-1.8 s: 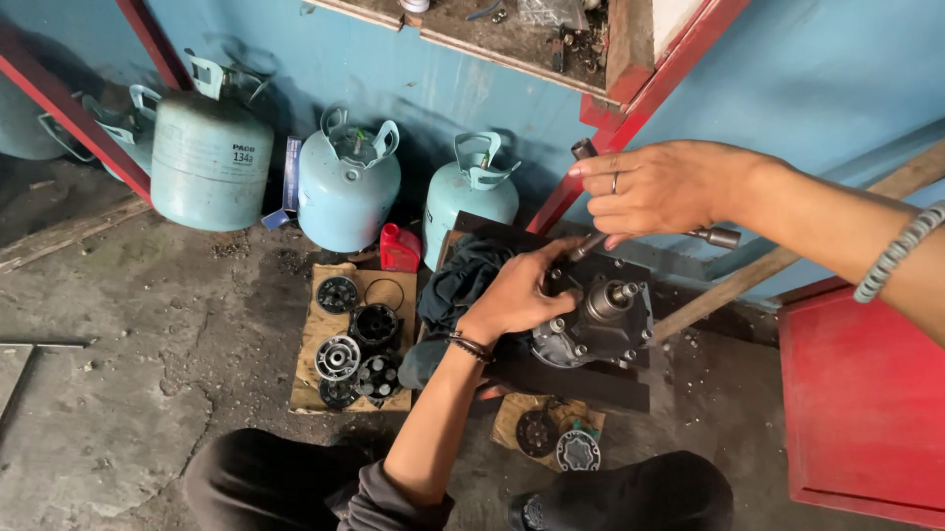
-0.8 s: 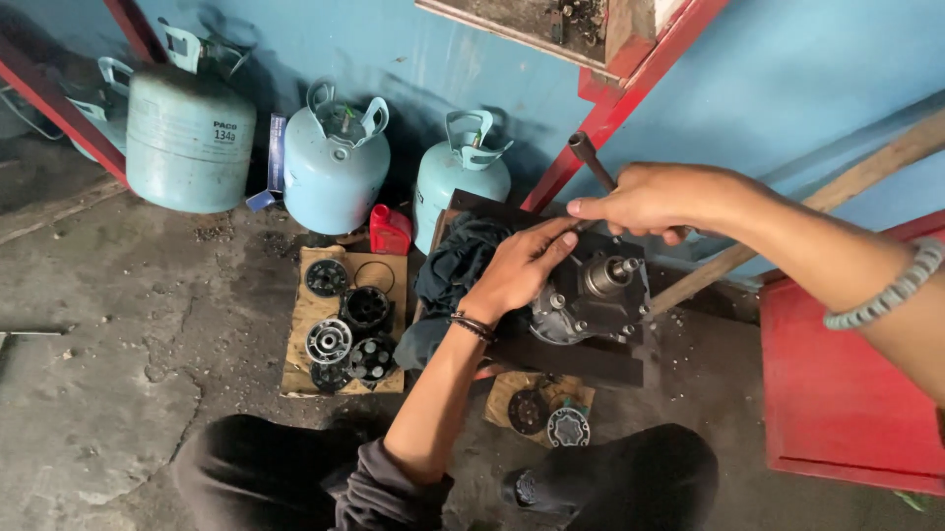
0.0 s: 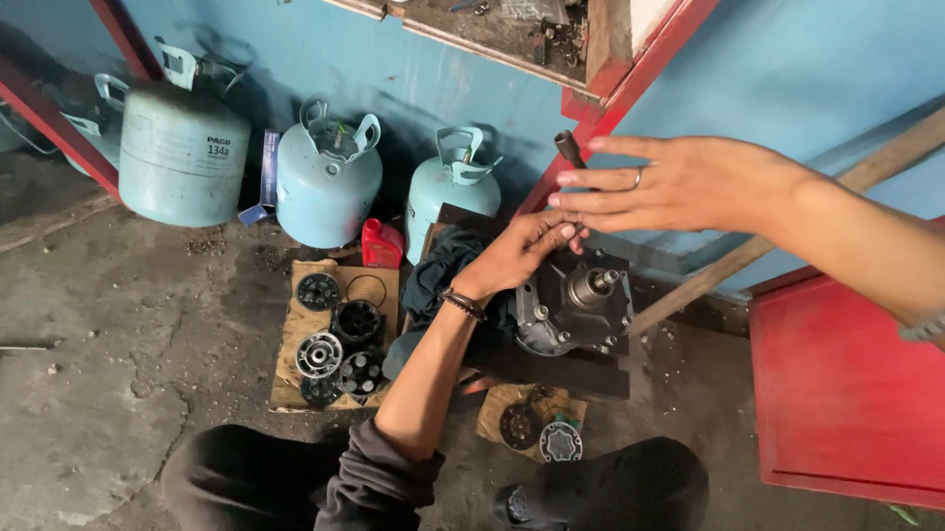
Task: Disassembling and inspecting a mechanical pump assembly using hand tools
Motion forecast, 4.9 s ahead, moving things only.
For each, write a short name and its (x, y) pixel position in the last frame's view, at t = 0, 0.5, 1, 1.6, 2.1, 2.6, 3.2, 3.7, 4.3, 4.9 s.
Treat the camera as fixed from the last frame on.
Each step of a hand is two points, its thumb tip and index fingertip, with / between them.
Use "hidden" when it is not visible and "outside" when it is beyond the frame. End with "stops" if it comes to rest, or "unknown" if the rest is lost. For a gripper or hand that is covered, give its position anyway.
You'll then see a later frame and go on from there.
metal T-handle socket wrench: (598, 189) (626, 196) (629, 195) (613, 210) (648, 196) (619, 211) (628, 213) (617, 207) (645, 205) (626, 210)
left hand: (571, 229)/(586, 239) (576, 231)/(596, 235) (556, 236)/(590, 227) (552, 248)/(590, 226) (538, 241)/(568, 211) (539, 244)/(569, 220) (534, 248)/(566, 227) stops
right hand: (650, 195)/(574, 208) (583, 239)/(601, 201) (586, 230)/(625, 213) (579, 221)/(618, 242) (614, 230)/(646, 219) (602, 223)/(610, 216) (591, 240)/(630, 224) (594, 234)/(618, 231) (610, 233)/(638, 223) (595, 238)/(625, 217)

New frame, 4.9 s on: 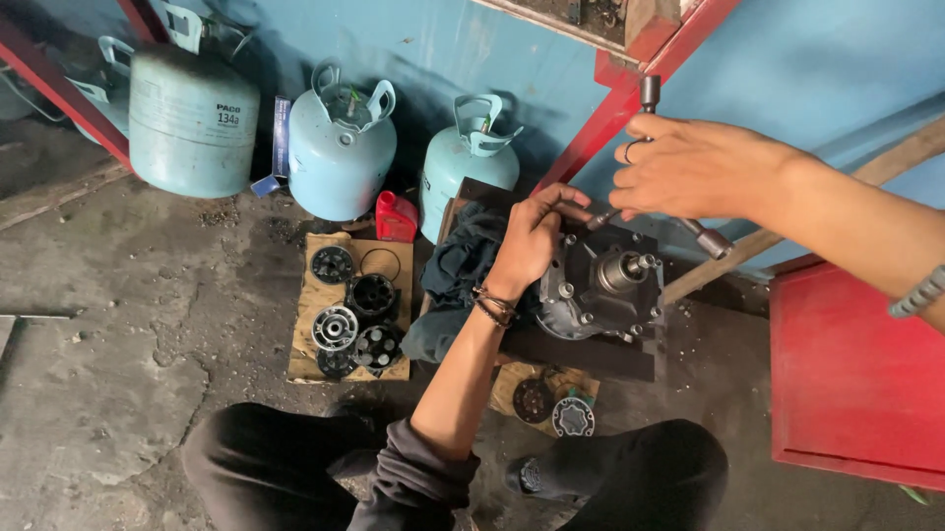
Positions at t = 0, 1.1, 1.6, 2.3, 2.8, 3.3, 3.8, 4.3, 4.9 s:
metal T-handle socket wrench: (659, 184) (678, 181) (670, 179) (663, 181) (661, 166) (651, 173) (657, 170) (708, 171) (648, 161)
right hand: (624, 215)/(656, 192) (642, 219)/(674, 201) (636, 205)/(663, 197) (621, 212)/(671, 192) (622, 194)/(649, 194) (618, 204)/(644, 212) (624, 191)/(658, 211) (668, 187)/(701, 215) (627, 186)/(644, 213)

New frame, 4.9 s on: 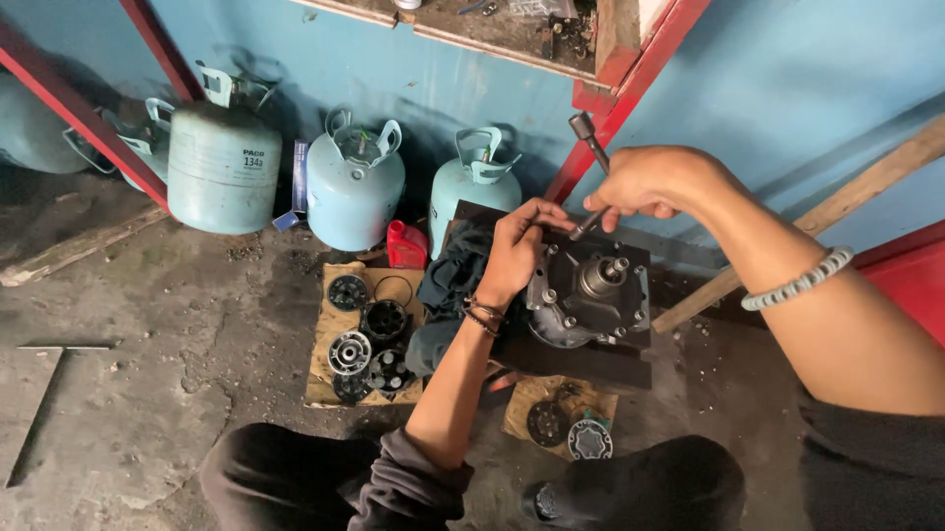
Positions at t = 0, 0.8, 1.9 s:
metal T-handle socket wrench: (613, 180) (606, 181) (800, 375)
left hand: (536, 236)/(569, 218) (534, 237)/(567, 221) (551, 254)/(550, 217)
right hand: (594, 204)/(615, 229) (582, 209)/(614, 220) (759, 366)/(757, 360)

